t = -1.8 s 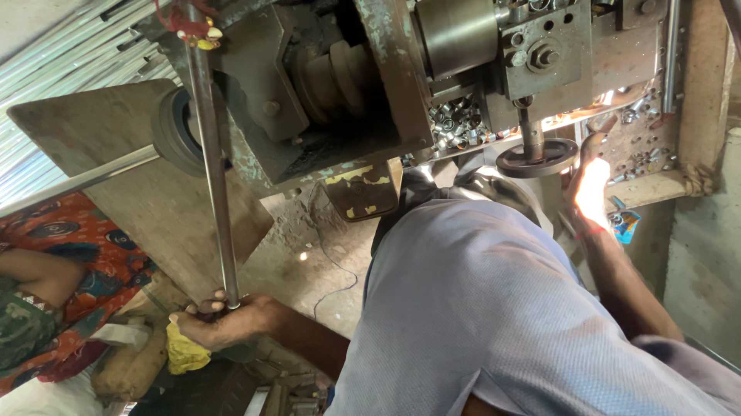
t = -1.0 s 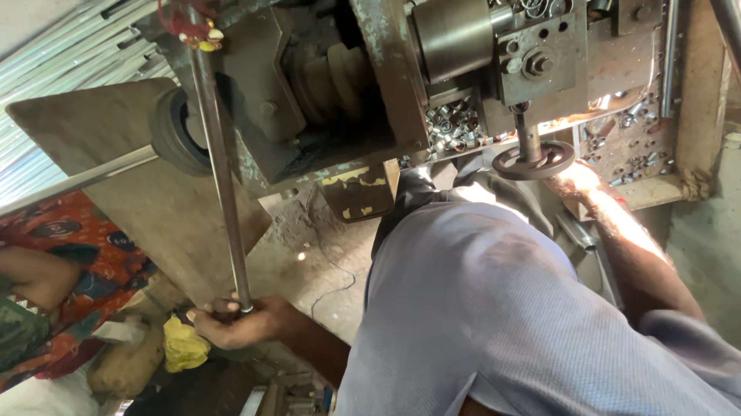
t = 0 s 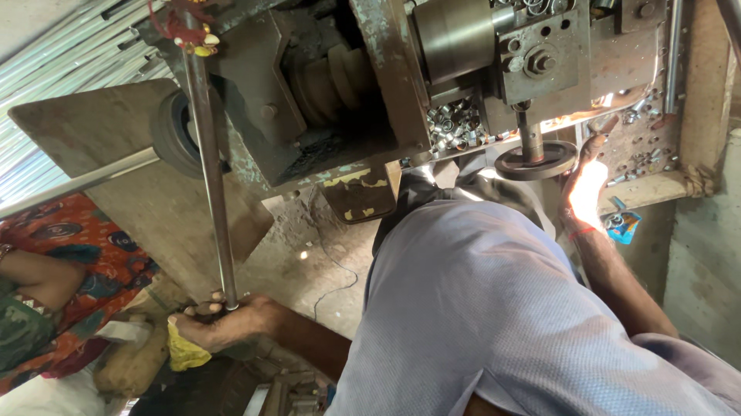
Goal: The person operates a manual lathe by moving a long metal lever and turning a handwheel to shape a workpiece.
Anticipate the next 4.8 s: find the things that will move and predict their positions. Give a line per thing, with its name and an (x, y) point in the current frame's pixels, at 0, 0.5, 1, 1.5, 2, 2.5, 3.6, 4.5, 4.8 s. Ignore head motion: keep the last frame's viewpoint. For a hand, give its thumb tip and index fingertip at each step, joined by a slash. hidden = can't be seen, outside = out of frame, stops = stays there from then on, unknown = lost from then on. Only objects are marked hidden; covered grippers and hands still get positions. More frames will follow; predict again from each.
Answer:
left hand: (178, 324)/(175, 306) (174, 324)/(188, 305) (178, 322)/(183, 307) (177, 323)/(180, 308) (179, 327)/(184, 308) (182, 328)/(193, 306) (216, 299)/(186, 316) (175, 324)/(187, 307) (174, 324)/(186, 307)
right hand: (607, 126)/(571, 170) (606, 127)/(572, 166) (543, 163)/(533, 174) (498, 174)/(492, 162) (519, 163)/(517, 183) (605, 117)/(570, 159) (498, 169)/(500, 149) (604, 122)/(570, 168) (611, 115)/(573, 151)

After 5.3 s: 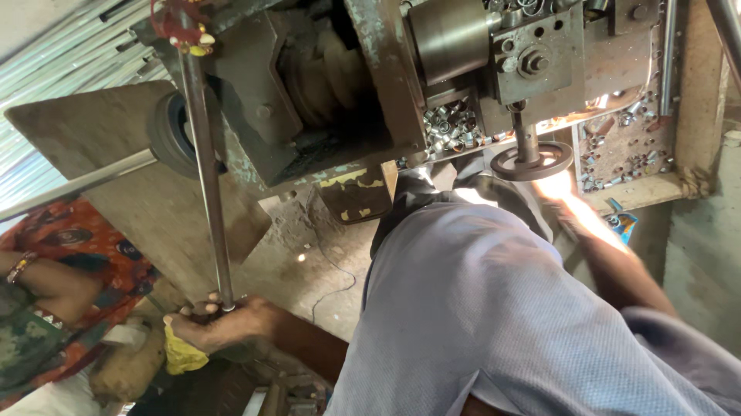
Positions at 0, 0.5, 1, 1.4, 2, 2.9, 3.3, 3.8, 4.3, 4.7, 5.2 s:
left hand: (172, 321)/(183, 310) (214, 302)/(191, 316) (167, 322)/(187, 308) (171, 325)/(188, 310) (172, 324)/(179, 304) (168, 318)/(179, 302) (171, 320)/(181, 305) (176, 325)/(181, 306) (172, 321)/(179, 307) stops
right hand: (511, 158)/(519, 154) (500, 165)/(486, 153) (509, 168)/(521, 152) (604, 123)/(567, 164) (523, 154)/(515, 175) (499, 178)/(499, 173) (503, 179)/(502, 184) (601, 120)/(560, 157) (485, 172)/(489, 180) (499, 189)/(495, 185) (521, 173)/(504, 170)

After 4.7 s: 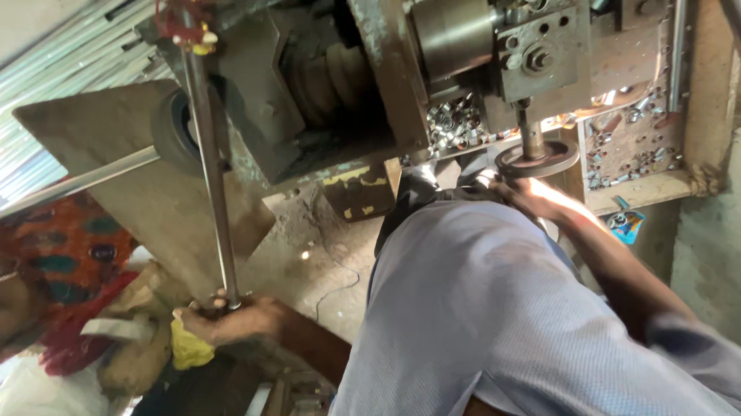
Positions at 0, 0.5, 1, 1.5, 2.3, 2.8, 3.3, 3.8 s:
left hand: (178, 316)/(197, 306) (176, 318)/(184, 305) (175, 318)/(184, 303) (179, 319)/(184, 300) (233, 298)/(205, 315) (174, 319)/(190, 306) (177, 327)/(189, 306) (178, 321)/(190, 304)
right hand: (503, 187)/(499, 183) (526, 171)/(508, 168) (598, 130)/(565, 167) (618, 125)/(567, 144) (512, 160)/(495, 141) (538, 162)/(527, 153) (607, 120)/(569, 163) (586, 132)/(560, 178)

